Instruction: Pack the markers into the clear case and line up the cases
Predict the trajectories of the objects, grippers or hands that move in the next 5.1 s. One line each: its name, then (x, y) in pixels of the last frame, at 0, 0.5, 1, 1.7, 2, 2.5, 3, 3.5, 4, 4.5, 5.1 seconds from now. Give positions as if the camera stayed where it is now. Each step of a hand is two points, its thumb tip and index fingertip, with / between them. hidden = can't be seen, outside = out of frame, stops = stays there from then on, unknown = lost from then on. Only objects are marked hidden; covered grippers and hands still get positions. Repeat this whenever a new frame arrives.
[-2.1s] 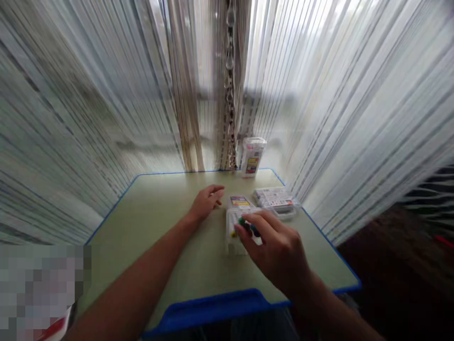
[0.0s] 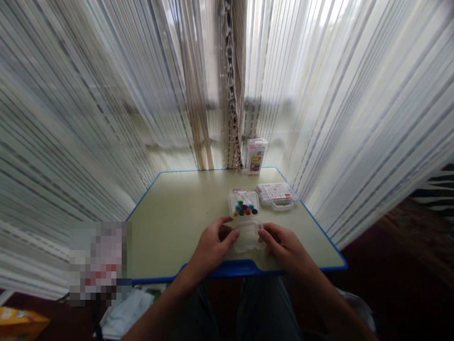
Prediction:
tall clear plastic marker case: (244, 212) (250, 215) (257, 210) (237, 191) (233, 192) (233, 215) (234, 217) (232, 213) (233, 201) (234, 199) (234, 207)
green-capped marker: (240, 204) (251, 212) (260, 210) hidden hidden hidden hidden hidden hidden hidden hidden
left hand: (240, 232)/(236, 221) (235, 225)/(244, 188) (241, 225)/(248, 209) (242, 206)/(228, 197) (241, 208)/(225, 199) (227, 199)/(226, 178) (229, 196)/(229, 185) (228, 198)/(228, 183) (235, 199)/(232, 185) (236, 208)/(227, 182) (234, 196)/(231, 183)
right hand: (258, 230)/(255, 235) (274, 229)/(282, 249) (279, 194)/(283, 214) (240, 198)/(244, 176) (238, 195)/(235, 179) (240, 193)/(231, 180) (234, 201)/(227, 184) (233, 189)/(232, 176) (234, 193)/(233, 179) (238, 206)/(238, 176) (240, 196)/(236, 179)

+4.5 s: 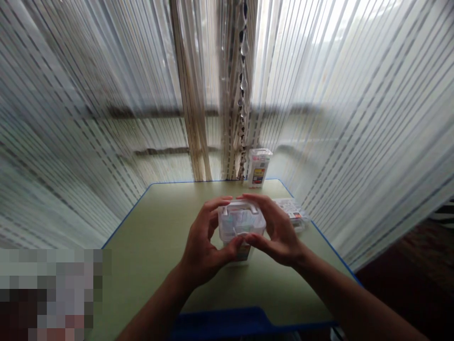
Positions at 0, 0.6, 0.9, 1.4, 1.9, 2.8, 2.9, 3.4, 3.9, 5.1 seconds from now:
tall clear plastic marker case: (241, 232) (241, 243) (242, 255) (242, 256) (245, 257) (244, 261) (244, 262) (245, 263) stops
left hand: (243, 240)/(231, 205) (240, 225)/(236, 206) (240, 218)/(236, 210) (239, 217)/(236, 211) (246, 217)/(239, 214) (243, 222)/(240, 214) (245, 226)/(240, 214) (244, 230)/(239, 214) (243, 231)/(240, 213) (242, 222)/(240, 213)
right hand: (245, 240)/(245, 197) (248, 226)/(241, 201) (243, 216)/(238, 205) (242, 219)/(238, 206) (241, 216)/(239, 208) (239, 222)/(238, 211) (241, 222)/(239, 210) (241, 234)/(238, 210) (242, 231)/(239, 211) (239, 223)/(239, 214)

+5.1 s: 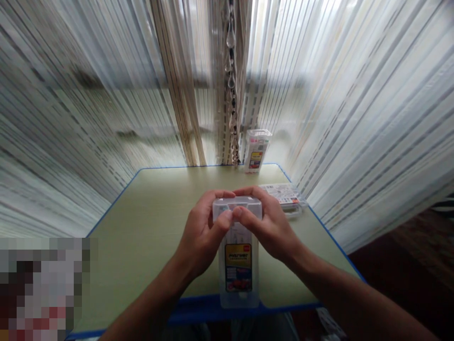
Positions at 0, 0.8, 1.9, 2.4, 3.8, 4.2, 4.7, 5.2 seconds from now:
tall clear plastic marker case: (238, 254) (239, 252) (239, 221) (232, 207) (230, 197) (231, 200) (225, 196) (229, 189)
left hand: (234, 209)/(233, 199) (239, 224)/(232, 199) (243, 224)/(226, 183) (236, 206)/(214, 169) (228, 210)/(223, 190) (223, 202)/(225, 189) (217, 194)/(222, 188) (222, 202)/(218, 182)
right hand: (231, 210)/(232, 200) (235, 225)/(232, 195) (244, 236)/(248, 176) (235, 221)/(232, 196) (236, 217)/(231, 193) (240, 205)/(233, 192) (237, 208)/(228, 192) (232, 218)/(230, 192)

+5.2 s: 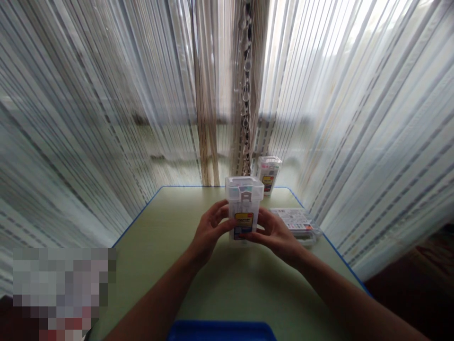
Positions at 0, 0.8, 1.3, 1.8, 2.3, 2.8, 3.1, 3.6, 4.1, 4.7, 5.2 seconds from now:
tall clear plastic marker case: (244, 209) (237, 217) (239, 218) (237, 216) (238, 217) (240, 214) (240, 214) (244, 214) (241, 218) (240, 216) (241, 221)
left hand: (237, 221)/(234, 203) (228, 212)/(239, 211) (238, 221)/(235, 209) (230, 212)/(236, 212) (235, 216)/(237, 209) (234, 216)/(234, 204) (235, 218)/(232, 205) (238, 220)/(232, 207) (236, 217)/(240, 212) (245, 234)/(231, 213) (248, 244)/(240, 218)
right hand: (246, 237)/(244, 213) (250, 230)/(240, 224) (242, 243)/(241, 216) (251, 230)/(238, 223) (245, 236)/(241, 221) (249, 229)/(240, 215) (243, 234)/(245, 210) (240, 244)/(246, 212) (247, 242)/(243, 216) (236, 253)/(241, 217) (242, 251)/(238, 218)

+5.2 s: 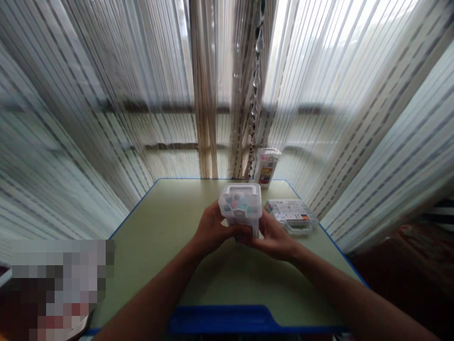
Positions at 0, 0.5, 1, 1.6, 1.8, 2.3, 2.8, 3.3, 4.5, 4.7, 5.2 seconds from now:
tall clear plastic marker case: (241, 210) (246, 209) (243, 207) (247, 206) (243, 205) (241, 205) (242, 208) (239, 198) (246, 198) (246, 194) (246, 193)
left hand: (249, 232)/(240, 207) (252, 233)/(243, 205) (251, 230)/(242, 203) (254, 231)/(243, 200) (252, 230)/(241, 199) (247, 223)/(238, 199) (237, 207)/(240, 199) (231, 194)/(240, 198) (243, 210)/(236, 193) stops
right hand: (242, 239)/(238, 208) (252, 190)/(250, 191) (253, 201)/(249, 203) (257, 190)/(252, 190) (252, 187)/(245, 188) (256, 221)/(241, 192) (247, 218)/(238, 210) (257, 198)/(244, 204) (253, 208)/(248, 191) (253, 211)/(247, 191) (254, 212)/(249, 194)

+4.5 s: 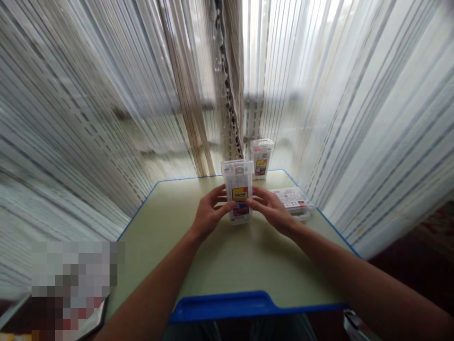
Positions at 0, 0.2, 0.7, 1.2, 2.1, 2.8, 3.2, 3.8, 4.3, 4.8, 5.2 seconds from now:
tall clear plastic marker case: (239, 192) (239, 189) (239, 187) (239, 187) (240, 188) (240, 191) (238, 191) (245, 184) (296, 152) (291, 159) (288, 156)
left hand: (237, 204)/(231, 188) (236, 205)/(230, 188) (236, 205)/(231, 189) (236, 204)/(229, 189) (235, 203)/(229, 190) (236, 206)/(229, 193) (236, 205)/(229, 192) (242, 192)/(233, 181) (297, 157)/(275, 130) (289, 154)/(296, 145) (286, 150)/(291, 141)
right hand: (246, 201)/(241, 185) (246, 204)/(240, 185) (247, 205)/(242, 189) (245, 204)/(242, 187) (246, 203)/(243, 188) (245, 205)/(244, 191) (245, 205)/(244, 192) (248, 194)/(246, 182) (303, 157)/(297, 152) (295, 160)/(291, 157) (289, 157)/(286, 153)

